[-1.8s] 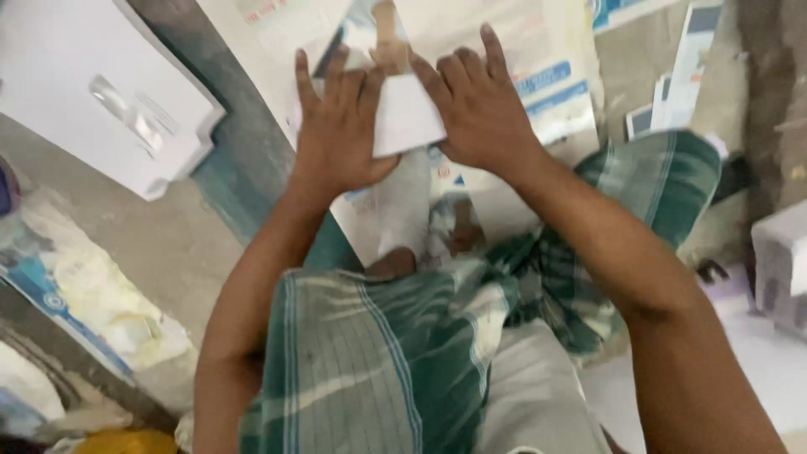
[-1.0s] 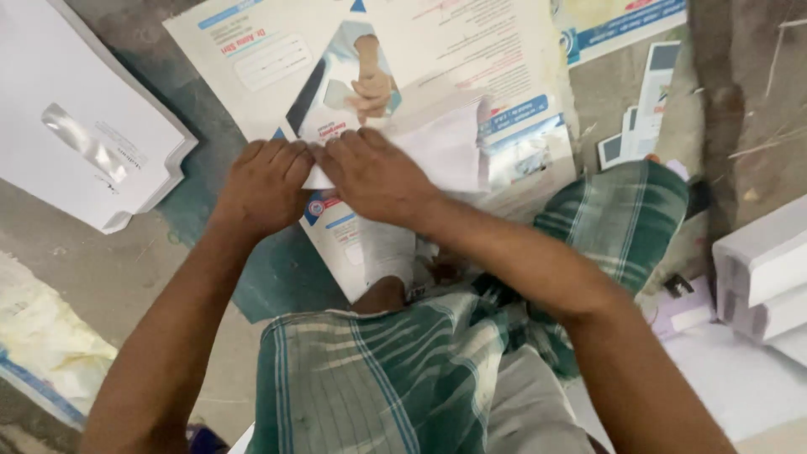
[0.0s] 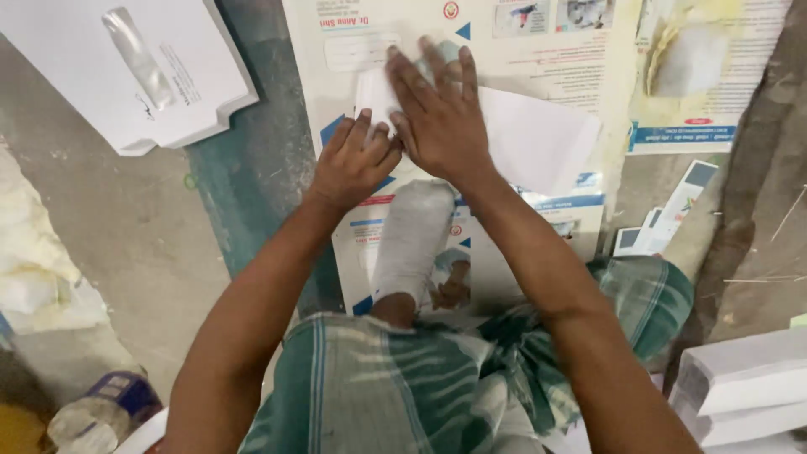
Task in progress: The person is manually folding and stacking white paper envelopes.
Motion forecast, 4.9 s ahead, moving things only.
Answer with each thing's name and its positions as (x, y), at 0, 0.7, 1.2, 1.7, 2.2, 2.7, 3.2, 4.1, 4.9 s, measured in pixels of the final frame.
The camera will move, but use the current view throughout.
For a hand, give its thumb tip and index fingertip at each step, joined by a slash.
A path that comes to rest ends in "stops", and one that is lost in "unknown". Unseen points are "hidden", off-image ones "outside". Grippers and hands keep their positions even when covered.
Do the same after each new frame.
stack of folded white envelopes: (477, 132) (509, 71) (487, 173) (531, 164) (502, 189) (489, 185) (376, 175) (414, 178) (419, 163)
left hand: (391, 148)/(393, 138) (477, 199)/(508, 165) (408, 228)/(415, 165) (401, 215)/(411, 162) (423, 221)/(441, 150) (407, 230)/(422, 138) (191, 131)/(256, 115) (395, 237)/(352, 142) (359, 191)/(336, 116)
right hand: (393, 112)/(396, 62) (501, 196)/(540, 131) (534, 183)/(535, 159) (597, 182)/(615, 154) (725, 142)/(727, 139) (683, 159)/(628, 133) (533, 169)/(479, 106) (429, 241)/(484, 128) (462, 205)/(524, 137)

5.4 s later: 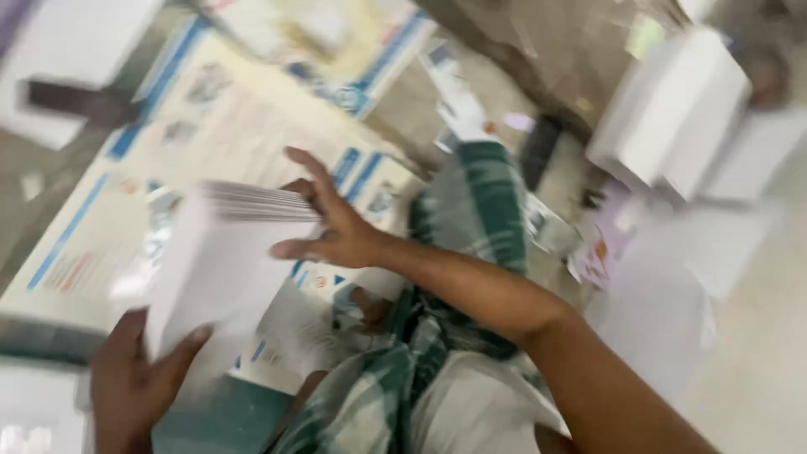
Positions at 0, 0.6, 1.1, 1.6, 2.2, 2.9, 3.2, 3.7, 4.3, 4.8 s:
stack of folded white envelopes: (227, 277) (652, 105) (716, 128) hidden hidden hidden hidden hidden hidden hidden
stack of unfolded white window envelope blanks: (40, 410) hidden hidden (23, 380) outside (205, 259) (150, 286) (193, 201) (176, 210) (174, 253)
stack of unfolded white window envelope blanks: hidden hidden hidden hidden outside outside outside outside (116, 436) hidden
left hand: (205, 329)/(174, 310) (255, 305)/(256, 280) (283, 343)/(298, 338) (103, 358)/(88, 372) (67, 444)/(46, 436) (180, 334)/(184, 322) (138, 339)/(147, 334) (80, 347)/(23, 375) (272, 348)/(234, 351) (174, 338)/(156, 340)
right hand: (278, 253)/(289, 153) (695, 114)/(668, 104) (742, 116)/(710, 107) (372, 220)/(360, 168) (274, 258)/(261, 239) (212, 211)/(189, 184) (188, 260)/(180, 231) (249, 189)/(234, 161) (256, 238)/(266, 207) (251, 237)/(248, 189)

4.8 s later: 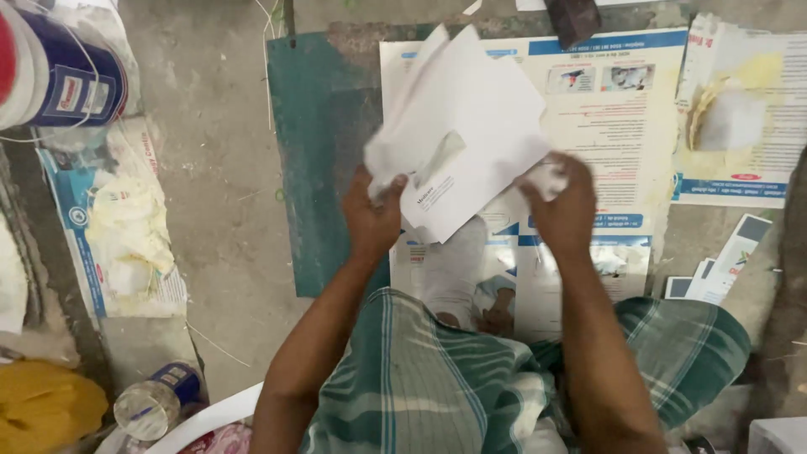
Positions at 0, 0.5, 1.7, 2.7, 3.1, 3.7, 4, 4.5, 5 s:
stack of unfolded white window envelope blanks: (460, 136) (470, 219) (502, 222) (475, 198) (474, 188) (479, 182) stops
left hand: (394, 181)/(379, 166) (399, 205)/(384, 167) (452, 237)/(444, 204) (468, 226)/(454, 189) (515, 226)/(500, 177) (503, 203)/(492, 186) (503, 204)/(495, 191) stops
right hand: (512, 186)/(551, 159) (537, 231)/(552, 190) (539, 247)/(567, 211) (520, 269)/(526, 272) (502, 280)/(507, 276) stops

